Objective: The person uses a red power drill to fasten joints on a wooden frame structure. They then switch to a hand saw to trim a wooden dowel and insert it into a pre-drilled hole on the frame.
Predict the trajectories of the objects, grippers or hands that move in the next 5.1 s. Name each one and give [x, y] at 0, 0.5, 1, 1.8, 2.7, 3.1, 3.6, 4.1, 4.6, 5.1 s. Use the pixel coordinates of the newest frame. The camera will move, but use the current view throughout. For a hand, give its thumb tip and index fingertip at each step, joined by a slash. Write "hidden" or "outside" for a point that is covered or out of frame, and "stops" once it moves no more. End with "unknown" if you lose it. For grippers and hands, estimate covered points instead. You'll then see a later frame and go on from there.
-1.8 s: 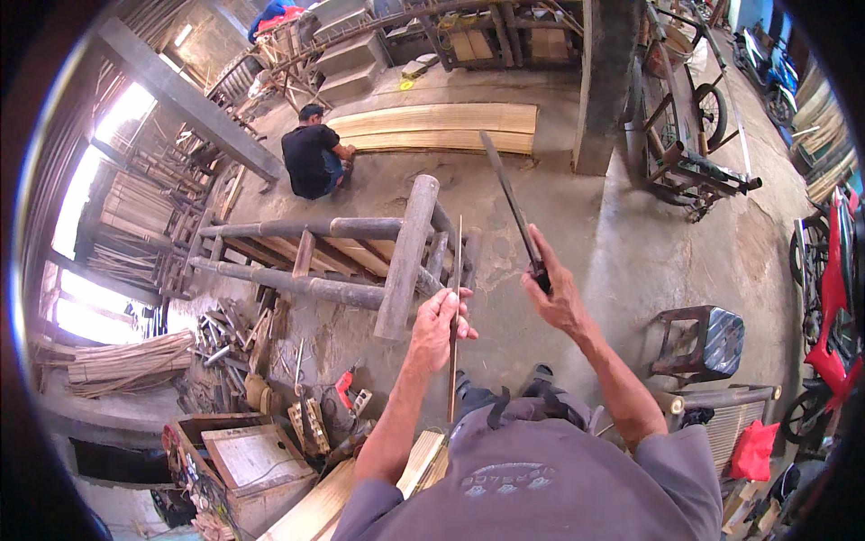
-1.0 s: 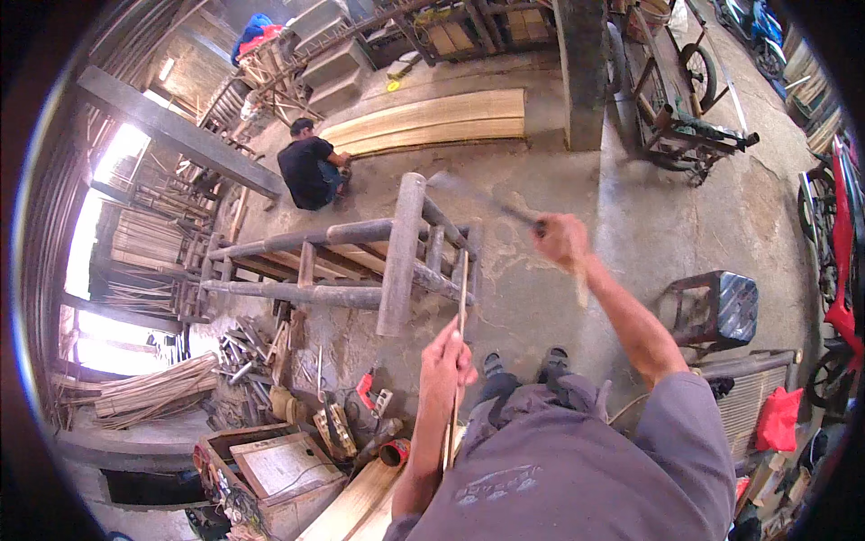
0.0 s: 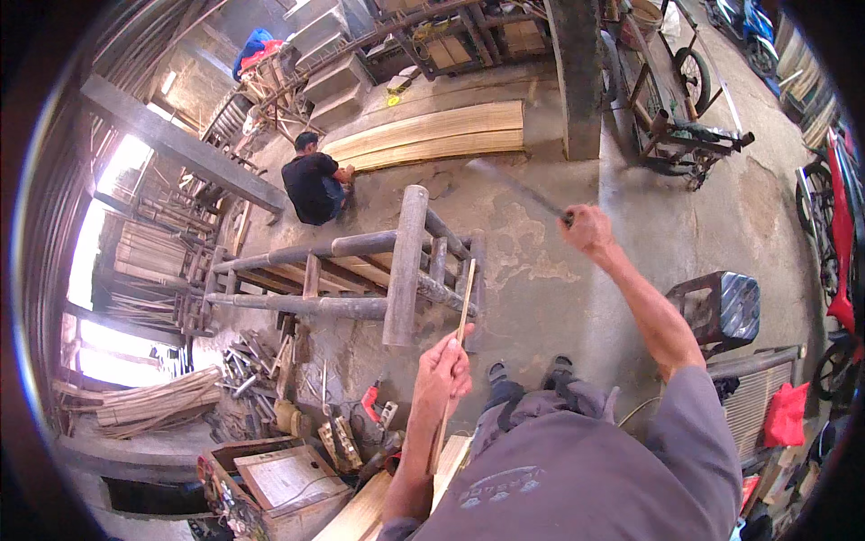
machete with dark handle: [528, 193] [507, 218] [532, 283] [580, 294] [534, 234] [547, 257] [628, 250] [529, 253] [586, 266] [645, 263]
thin wooden dowel: [457, 354] [477, 361] [505, 292] [482, 218] [475, 202] [474, 204] [475, 206] [474, 208] stops
left hand: [459, 340]/[472, 328] [484, 341]/[496, 335] [510, 288]/[516, 284] [513, 237]/[495, 242] [500, 220]/[485, 221] [491, 223]/[484, 221] [491, 223]/[485, 222] [493, 226]/[487, 224] stops
right hand: [549, 229]/[553, 228] [545, 241]/[548, 239] [544, 316]/[546, 317] [555, 322]/[558, 326] [530, 262]/[534, 261] [546, 264]/[551, 266] [578, 248]/[581, 251] [560, 265]/[564, 265] [564, 275]/[568, 277] [588, 271]/[586, 271]

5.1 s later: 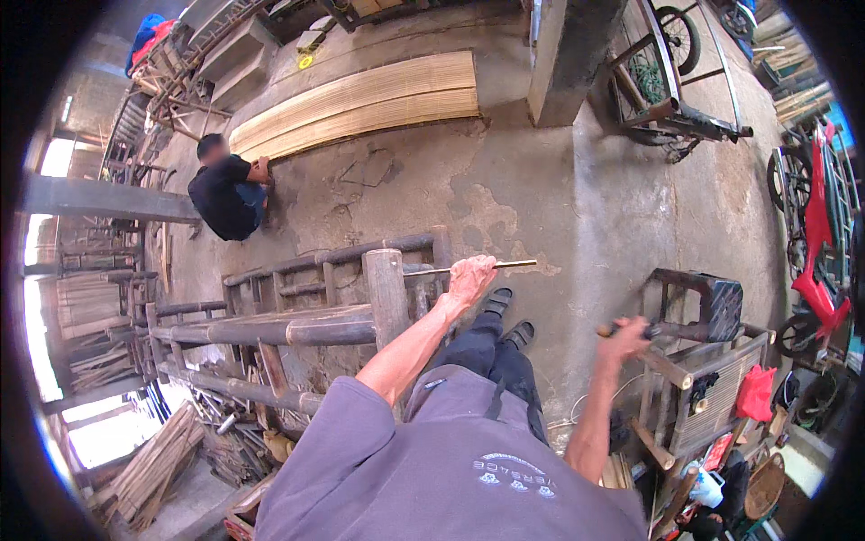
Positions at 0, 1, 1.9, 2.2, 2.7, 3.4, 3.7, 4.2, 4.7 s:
machete with dark handle: [672, 330] [574, 301] [526, 288] [521, 284] [403, 288] [415, 289] [421, 268] [405, 293] [564, 338]
left hand: [494, 271]/[487, 269] [493, 270]/[486, 270] [493, 270]/[487, 269] [458, 269]/[444, 242] [375, 268]/[370, 271] [379, 266]/[373, 269] [380, 266]/[374, 269] [377, 266]/[370, 268] [470, 277]/[459, 249]
right hand: [609, 328]/[607, 328] [564, 323]/[565, 324] [516, 335]/[522, 333] [514, 334]/[520, 324] [400, 307]/[411, 287] [414, 302]/[420, 288] [414, 296]/[424, 277] [401, 309]/[412, 296] [556, 345]/[554, 338]

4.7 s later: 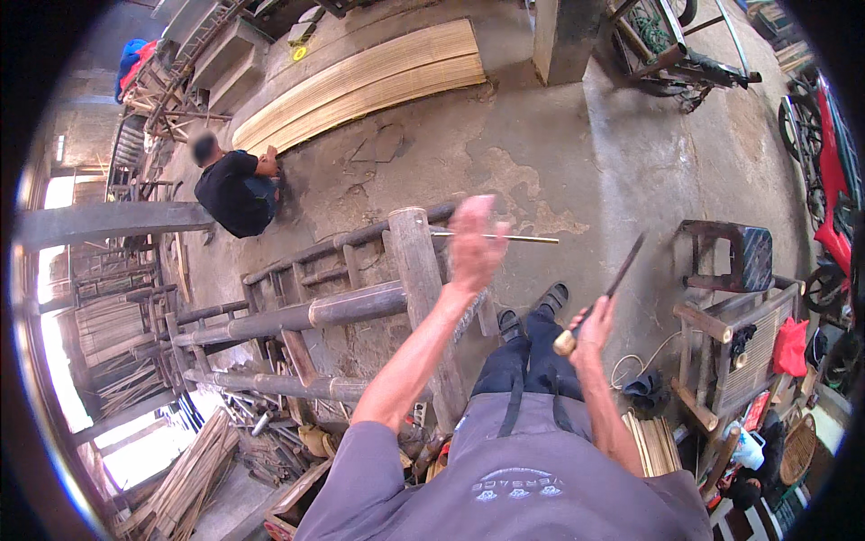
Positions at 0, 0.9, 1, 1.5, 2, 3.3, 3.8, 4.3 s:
machete with dark handle: [608, 291] [428, 293] [452, 293] [535, 259] [463, 307] [498, 424] [509, 342] [498, 345]
thin wooden dowel: [503, 237] [566, 221] [537, 216] [484, 327] [426, 392] [544, 488] [543, 501] [547, 504]
left hand: [505, 230]/[490, 200] [602, 217]/[599, 208] [567, 199]/[569, 188] [462, 314]/[478, 304] [436, 362]/[442, 345] [541, 470]/[537, 446] [539, 489]/[540, 463] [542, 493]/[547, 467]
right hand: [601, 298]/[597, 292] [429, 284]/[439, 269] [451, 286]/[458, 274] [534, 289]/[548, 246] [483, 343]/[478, 288] [551, 402]/[551, 394] [566, 349]/[564, 332] [561, 338]/[562, 330]

